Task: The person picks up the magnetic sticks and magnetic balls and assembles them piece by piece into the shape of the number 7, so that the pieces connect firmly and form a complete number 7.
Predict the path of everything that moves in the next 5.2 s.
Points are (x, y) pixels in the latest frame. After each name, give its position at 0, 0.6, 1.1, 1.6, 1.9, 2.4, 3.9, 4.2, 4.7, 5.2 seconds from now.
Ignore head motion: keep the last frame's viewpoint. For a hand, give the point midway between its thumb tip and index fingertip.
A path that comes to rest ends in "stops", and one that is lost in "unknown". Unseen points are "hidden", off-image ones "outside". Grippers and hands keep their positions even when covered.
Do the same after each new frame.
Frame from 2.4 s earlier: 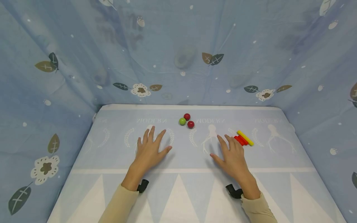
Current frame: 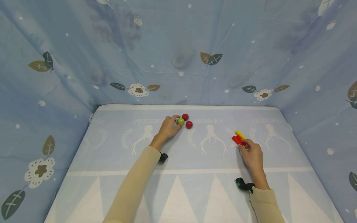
green magnetic ball: (181, 121) (180, 122) (179, 122) (176, 125) (173, 129) (166, 135) (161, 143) stops
short red magnetic stick: (237, 141) (237, 142) (235, 141) (224, 139) (216, 138) (203, 137) (181, 142) (177, 143) (172, 144) (170, 144)
left hand: (180, 120) (180, 121) (178, 121) (175, 125) (173, 128) (165, 135) (160, 143) stops
right hand: (240, 143) (239, 145) (238, 144) (226, 142) (217, 141) (204, 140) (182, 143) (179, 143) (173, 144) (172, 144)

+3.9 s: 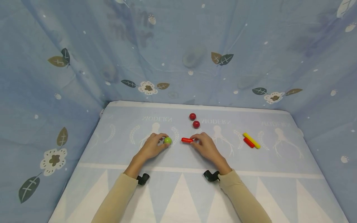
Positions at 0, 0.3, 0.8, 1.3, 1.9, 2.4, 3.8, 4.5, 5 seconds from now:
short red magnetic stick: (187, 141) (184, 141) (179, 142) stops
right hand: (189, 142) (186, 142) (180, 143) (179, 143) (179, 142) (179, 142) (197, 122) (195, 124) (195, 125)

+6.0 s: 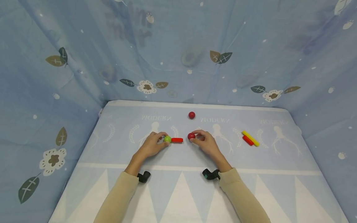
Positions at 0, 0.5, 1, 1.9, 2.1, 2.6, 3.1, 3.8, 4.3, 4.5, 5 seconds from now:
short red magnetic stick: (248, 141) (248, 141) (248, 141) (248, 141) (248, 141) (248, 141) (248, 141) (249, 140) (248, 144) (247, 143) (231, 143)
right hand: (190, 137) (187, 140) (185, 141) (188, 140) (195, 140) (220, 140) (241, 139) (248, 141) (247, 144) (246, 144) (230, 144)

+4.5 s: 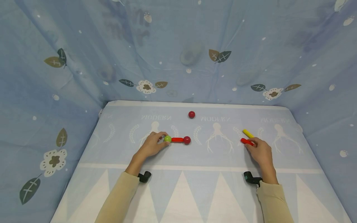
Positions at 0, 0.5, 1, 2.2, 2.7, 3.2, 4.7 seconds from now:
short red magnetic stick: (247, 142) (231, 142) (211, 146) (167, 161) (163, 163) stops
right hand: (246, 143) (230, 144) (209, 148) (165, 162) (162, 165) (163, 164) (214, 151)

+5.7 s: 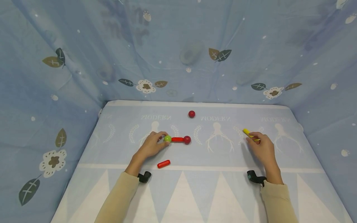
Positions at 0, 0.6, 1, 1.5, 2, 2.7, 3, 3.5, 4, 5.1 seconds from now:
long yellow magnetic stick: (252, 136) (252, 135) (252, 136) (246, 134) (236, 136) (223, 138) (215, 141) (204, 143) (194, 146) (185, 152)
right hand: (247, 136) (250, 134) (250, 135) (244, 134) (234, 134) (221, 138) (213, 140) (203, 143) (193, 147) (184, 152)

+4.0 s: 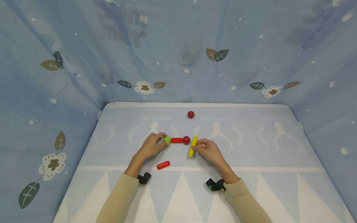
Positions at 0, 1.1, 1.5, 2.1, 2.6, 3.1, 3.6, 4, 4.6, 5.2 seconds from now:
short red magnetic stick: (163, 165) (163, 165) (163, 165) (163, 165) (163, 165) (163, 164) (163, 164) (166, 165) (171, 168) (176, 169)
long yellow magnetic stick: (193, 146) (184, 153) stops
left hand: (167, 141) (167, 141) (167, 141) (165, 138) (164, 150) (165, 164) (164, 165) (166, 166) (171, 170) (175, 170)
right hand: (192, 148) (183, 152) stops

